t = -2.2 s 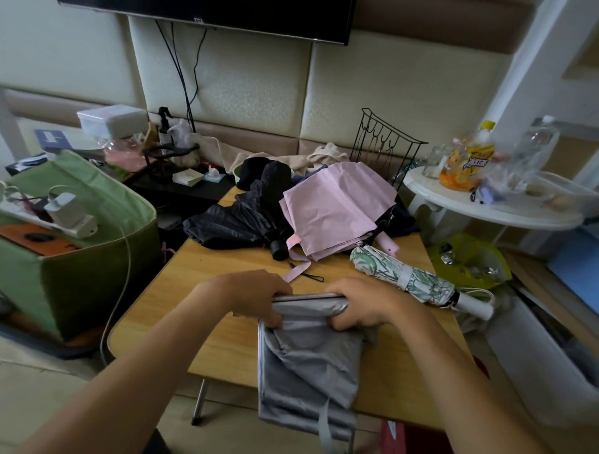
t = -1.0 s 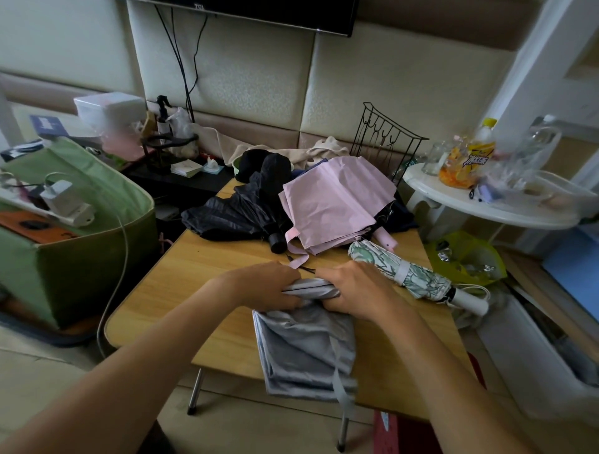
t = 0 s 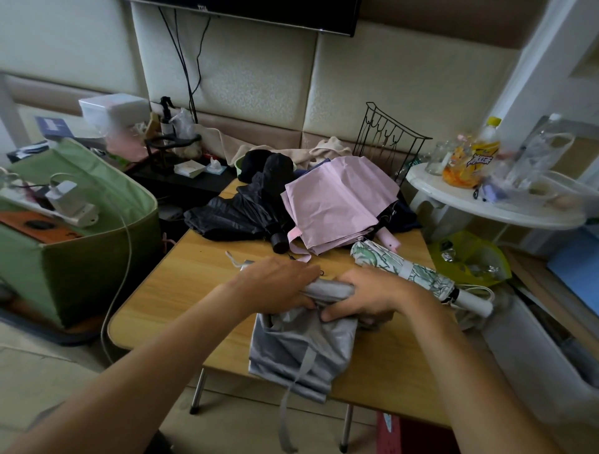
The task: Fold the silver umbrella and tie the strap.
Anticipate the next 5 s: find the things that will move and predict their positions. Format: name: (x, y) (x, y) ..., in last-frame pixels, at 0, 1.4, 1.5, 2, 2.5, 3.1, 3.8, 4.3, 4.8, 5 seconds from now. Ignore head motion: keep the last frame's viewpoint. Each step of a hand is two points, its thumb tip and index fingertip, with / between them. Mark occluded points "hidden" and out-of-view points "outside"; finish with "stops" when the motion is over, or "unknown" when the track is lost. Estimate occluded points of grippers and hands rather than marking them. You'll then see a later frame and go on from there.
silver folding umbrella: (311, 311) (311, 284) (312, 281) (313, 288) (309, 291) (316, 289) (321, 270) (326, 266) (323, 262) (322, 261)
left hand: (314, 303)/(307, 281) (290, 276)/(287, 263) (290, 274)/(291, 260) (306, 297)/(295, 288) (293, 279)/(299, 270) (317, 292)/(297, 282) (276, 238)/(260, 234) (279, 250)/(280, 254) (298, 249)/(289, 256) (286, 238)/(283, 253)
right hand: (321, 318)/(334, 302) (326, 308)/(344, 294) (329, 298)/(347, 287) (333, 283)/(340, 273) (306, 310)/(301, 264) (335, 295)/(335, 283) (330, 288)/(345, 278) (323, 283)/(346, 280) (317, 276)/(336, 278) (318, 274)/(335, 276)

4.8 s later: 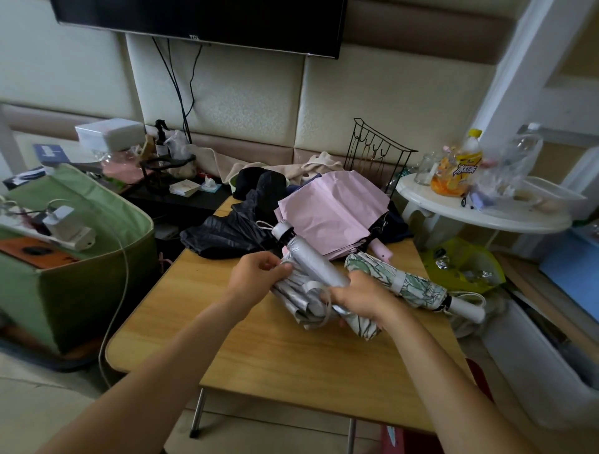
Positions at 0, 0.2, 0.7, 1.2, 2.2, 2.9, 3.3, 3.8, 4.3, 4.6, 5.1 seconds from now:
silver folding umbrella: (317, 276) (316, 274) (316, 273) (312, 278) (307, 302) (309, 297) (301, 294) (308, 305) (310, 301) (305, 268) (294, 253)
left hand: (292, 265)/(284, 272) (281, 254)/(278, 269) (291, 278)/(285, 280) (280, 272)/(288, 279) (285, 295)/(307, 279) (283, 300)/(303, 277) (293, 304)/(289, 288) (299, 321)/(293, 309) (307, 310)/(297, 287) (310, 285)/(287, 296) (297, 251)/(295, 283)
right hand: (312, 290)/(331, 291) (312, 288)/(329, 289) (308, 286)/(332, 285) (319, 296)/(333, 292) (310, 331)/(317, 303) (309, 313)/(315, 289) (318, 304)/(312, 278) (316, 304)/(327, 299) (311, 316)/(326, 300) (326, 273)/(360, 233) (318, 272)/(311, 282)

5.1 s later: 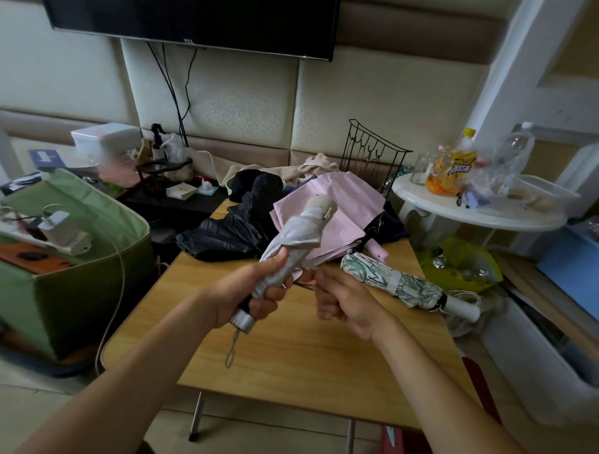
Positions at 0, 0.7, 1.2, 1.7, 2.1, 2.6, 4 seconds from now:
silver folding umbrella: (288, 255) (270, 261) (295, 275) (302, 279) (303, 287) (301, 279) (292, 277)
left hand: (290, 253)/(289, 285) (280, 259)/(273, 280) (295, 286)/(283, 279) (289, 307)/(294, 271) (292, 330)/(294, 296) (308, 270)/(297, 286) (310, 275)/(304, 289)
right hand: (313, 273)/(306, 283) (300, 281)/(302, 306) (308, 262)/(302, 283) (312, 276)/(310, 291) (303, 273)/(300, 296) (307, 271)/(299, 283) (300, 291)/(297, 306)

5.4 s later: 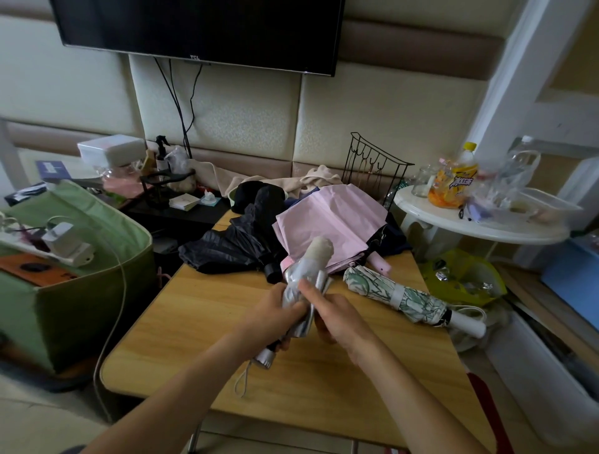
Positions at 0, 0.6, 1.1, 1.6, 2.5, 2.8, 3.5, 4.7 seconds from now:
silver folding umbrella: (299, 290) (296, 300) (299, 301) (300, 302) (300, 304) (296, 303) (296, 300) (319, 307)
left hand: (311, 297)/(302, 301) (308, 290)/(307, 299) (308, 309)/(293, 290) (310, 307)/(297, 295) (301, 300)/(292, 290) (295, 299)/(287, 289) (296, 293)/(289, 285) (315, 291)/(271, 270)
right hand: (300, 281)/(301, 315) (299, 291)/(299, 311) (303, 292)/(300, 303) (304, 297)/(300, 301) (317, 292)/(320, 304) (343, 276)/(343, 279) (314, 309)/(307, 315) (313, 288)/(304, 292)

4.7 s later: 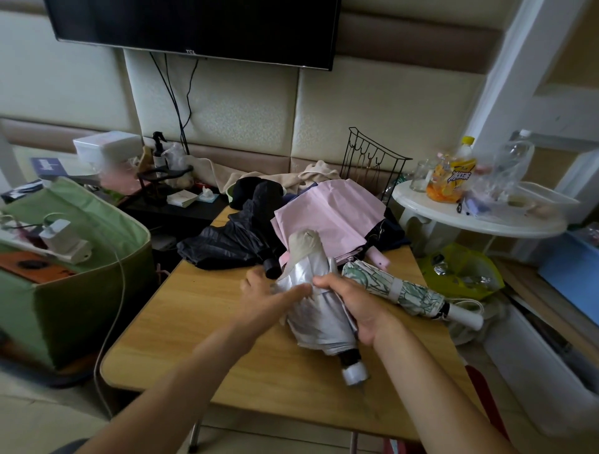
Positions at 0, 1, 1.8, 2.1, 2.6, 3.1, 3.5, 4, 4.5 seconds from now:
silver folding umbrella: (317, 301) (311, 313) (291, 324) (287, 322) (285, 321) (290, 312) (301, 311) (314, 289) (329, 293)
left hand: (314, 285)/(270, 265) (254, 277)/(249, 283) (294, 289)/(281, 288) (286, 286)/(271, 288) (287, 284)/(275, 287) (296, 274)/(288, 259) (298, 325)/(293, 313) (291, 283)/(274, 310) (244, 273)/(234, 295)
right hand: (312, 283)/(302, 287) (312, 291)/(319, 286) (304, 293)/(302, 291) (326, 279)/(323, 278) (293, 304)/(307, 299) (297, 309)/(294, 286) (312, 308)/(307, 280) (322, 287)/(324, 282) (334, 290)/(332, 294)

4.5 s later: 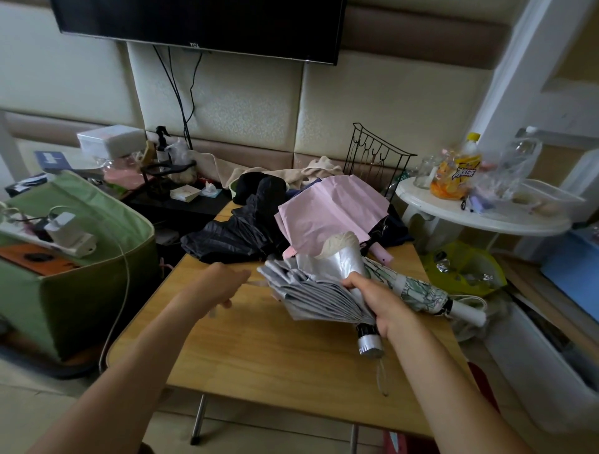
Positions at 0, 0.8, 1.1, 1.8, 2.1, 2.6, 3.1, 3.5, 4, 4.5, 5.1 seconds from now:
silver folding umbrella: (332, 288) (315, 296) (300, 328) (299, 317) (300, 319) (301, 316) (300, 316) (303, 330) (302, 329) (304, 335) (298, 332)
left hand: (248, 268)/(238, 289) (298, 262)/(303, 263) (312, 305)/(323, 270) (285, 306)/(285, 290) (285, 321)/(281, 302) (293, 315)/(279, 294) (282, 324)/(269, 312) (296, 322)/(260, 314) (285, 332)/(271, 311) (296, 337)/(270, 319) (305, 319)/(268, 321)
right hand: (337, 285)/(336, 289) (322, 288)/(324, 276) (309, 314)/(306, 301) (302, 308)/(306, 284) (298, 316)/(319, 294) (300, 322)/(315, 298) (322, 311)/(328, 293) (328, 289)/(318, 284) (320, 280)/(318, 290) (322, 328)/(317, 308) (298, 341)/(323, 315)

